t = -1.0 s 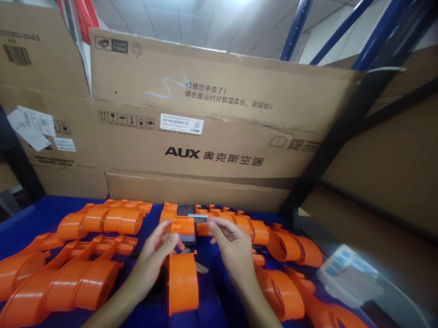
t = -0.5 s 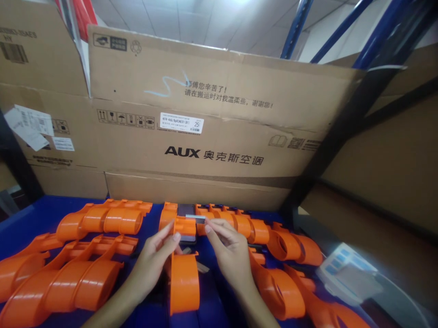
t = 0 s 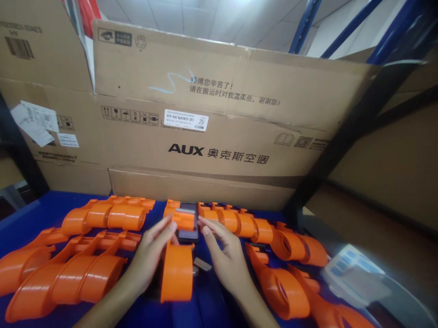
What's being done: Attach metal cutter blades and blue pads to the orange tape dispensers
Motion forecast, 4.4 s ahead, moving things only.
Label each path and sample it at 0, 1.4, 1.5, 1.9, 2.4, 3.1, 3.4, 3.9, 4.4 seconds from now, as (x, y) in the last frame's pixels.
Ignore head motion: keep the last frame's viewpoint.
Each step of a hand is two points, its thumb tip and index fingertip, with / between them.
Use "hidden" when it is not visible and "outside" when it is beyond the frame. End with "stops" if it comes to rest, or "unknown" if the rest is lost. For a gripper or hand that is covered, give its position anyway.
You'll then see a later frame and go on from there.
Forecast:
orange tape dispenser: (178, 258) (163, 241) (162, 240) (164, 241) (181, 268) (188, 281) (184, 283) (176, 286) (177, 286)
metal cutter blade: (185, 211) (167, 199) (166, 197) (167, 197) (187, 214) hidden hidden hidden hidden
black curved clip: hidden hidden hidden hidden (211, 219) (196, 228) (189, 229) (184, 230) (185, 231)
left hand: (175, 221)/(177, 226) (158, 210)/(159, 219) (157, 209)/(158, 219) (157, 209)/(159, 219) (179, 227)/(180, 218) (190, 243)/(189, 225) (185, 242)/(186, 226) (186, 241)/(182, 228) (186, 239)/(183, 229)
right hand: (204, 229)/(196, 221) (176, 269)/(170, 272) (176, 269)/(171, 273) (177, 269)/(172, 272) (211, 225)/(213, 213) (200, 235)/(197, 224) (204, 231)/(202, 218) (224, 250)/(224, 250) (220, 257)/(219, 252)

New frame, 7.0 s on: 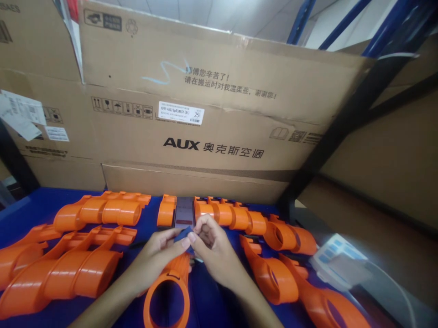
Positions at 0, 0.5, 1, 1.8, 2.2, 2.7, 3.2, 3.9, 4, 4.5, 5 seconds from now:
orange tape dispenser: (170, 283) (170, 278) (178, 289) (191, 263) (197, 253) (194, 249) (172, 229) (169, 228) (168, 228) (205, 234) (187, 219)
small blue side piece: (183, 235) (177, 228) (187, 243) (175, 228) (173, 229) (172, 230) hidden hidden hidden hidden (209, 184)
blue plastic pad: hidden hidden (210, 258) (201, 228) (202, 230) (200, 229) (195, 242) (188, 244) (187, 244) (208, 220) (210, 209)
left hand: (192, 237)/(200, 226) (179, 226)/(185, 231) (188, 241)/(195, 234) (178, 227)/(181, 220) (177, 227)/(175, 215) (175, 230)/(172, 212) (176, 230)/(172, 210) (175, 231)/(167, 217) (175, 230)/(167, 217) (193, 264)/(183, 209) (185, 234)/(178, 203)
right hand: (190, 231)/(195, 231) (203, 254)/(205, 253) (214, 240)/(212, 240) (199, 227)/(196, 217) (197, 230)/(195, 216) (197, 235)/(194, 216) (190, 250)/(189, 220) (186, 253)/(185, 228) (186, 253)/(184, 228) (220, 232)/(219, 208) (231, 218)/(209, 203)

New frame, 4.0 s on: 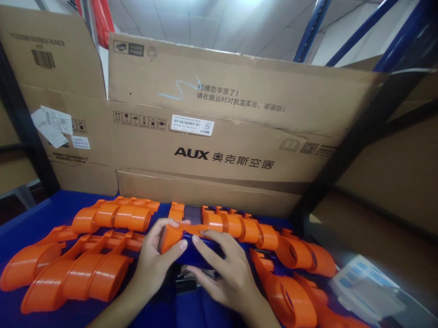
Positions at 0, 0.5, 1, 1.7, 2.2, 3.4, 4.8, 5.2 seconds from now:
orange tape dispenser: (179, 237) (216, 244) (197, 227) (158, 214) (160, 219) stops
orange tape dispenser: (141, 216) (141, 216) (141, 216) (141, 216) (141, 216) (152, 204) (166, 249) (168, 253)
blue plastic pad: (197, 254) (218, 231) (220, 219) hidden hidden hidden hidden hidden
left hand: (185, 239)/(177, 225) (203, 276)/(193, 218) (195, 244)/(189, 212) (163, 213)/(155, 199) (166, 226)/(160, 208) (156, 214)/(160, 185) (168, 214)/(172, 227) (173, 217)/(174, 231)
right hand: (195, 264)/(194, 238) (230, 244)/(229, 219) (241, 230)/(219, 214) (250, 234)/(220, 223) (251, 235)/(217, 229) (232, 230)/(216, 229) (200, 252)/(194, 253) (201, 253)/(198, 255)

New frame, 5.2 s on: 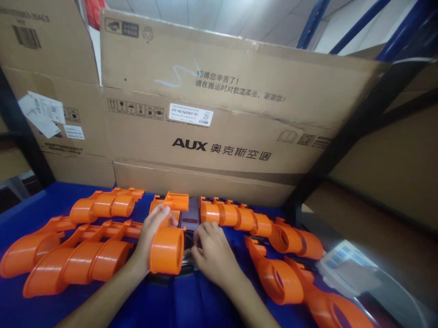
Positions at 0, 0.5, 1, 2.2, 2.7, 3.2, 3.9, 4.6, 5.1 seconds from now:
orange tape dispenser: (168, 239) (177, 256) (178, 260) (184, 263) hidden hidden (165, 244) (184, 263) (186, 268)
metal cutter blade: hidden (214, 211) (211, 213) (195, 212) hidden hidden (176, 196) hidden hidden
black curved clip: hidden hidden hidden hidden hidden hidden (192, 235) (197, 218) (195, 221)
left hand: (171, 206)/(172, 219) (184, 218)/(181, 210) (184, 217)/(181, 212) (190, 223)/(189, 218) unknown
right hand: (199, 239)/(196, 241) (221, 211)/(218, 216) (217, 213)/(212, 213) (207, 231)/(202, 208) (190, 252)/(176, 230) (191, 250)/(186, 252) (199, 239)/(195, 236) (206, 225)/(202, 215) (203, 228)/(197, 218)

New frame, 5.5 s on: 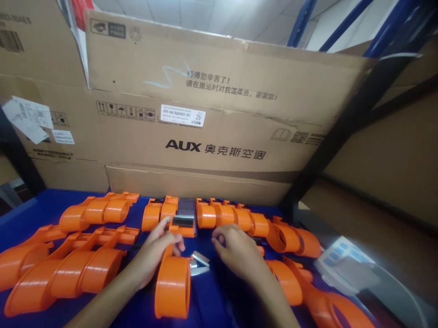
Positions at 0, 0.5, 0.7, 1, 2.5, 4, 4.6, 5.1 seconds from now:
orange tape dispenser: (173, 272) (173, 272) (174, 271) (174, 271) (176, 273) (176, 290) (170, 274) (169, 273)
small blue side piece: hidden hidden hidden hidden (195, 234) (189, 238) (170, 221) (165, 219)
left hand: (181, 233)/(179, 219) (182, 231)/(181, 222) (182, 232)/(181, 223) (182, 232)/(180, 220) (183, 228)/(181, 221) (195, 243)/(197, 226) (173, 219)/(184, 217) (167, 216)/(185, 219)
right hand: (216, 237)/(214, 238) (217, 260)/(214, 249) (216, 260)/(212, 249) (215, 258)/(210, 244) (197, 235)/(199, 241) (195, 234)/(197, 228) (196, 238)/(201, 254) unknown

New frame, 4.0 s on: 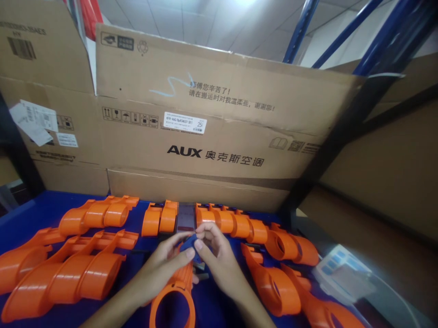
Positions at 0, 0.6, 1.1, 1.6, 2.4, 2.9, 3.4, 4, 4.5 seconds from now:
orange tape dispenser: (176, 296) (169, 280) (169, 278) (170, 286) (174, 284) (177, 282) (200, 259) (202, 256) (197, 248)
small blue side piece: (190, 243) (171, 225) (166, 223) (171, 230) (170, 231) (169, 232) (174, 233) (175, 234) (175, 241)
blue plastic pad: hidden hidden hidden (201, 257) (198, 239) (206, 237) (209, 230) (207, 234) (204, 235)
left hand: (195, 248)/(197, 231) (173, 224)/(184, 222) (168, 220)/(185, 224) (173, 227)/(190, 226) unknown
right hand: (196, 239)/(198, 233) (196, 243)/(201, 259) unknown

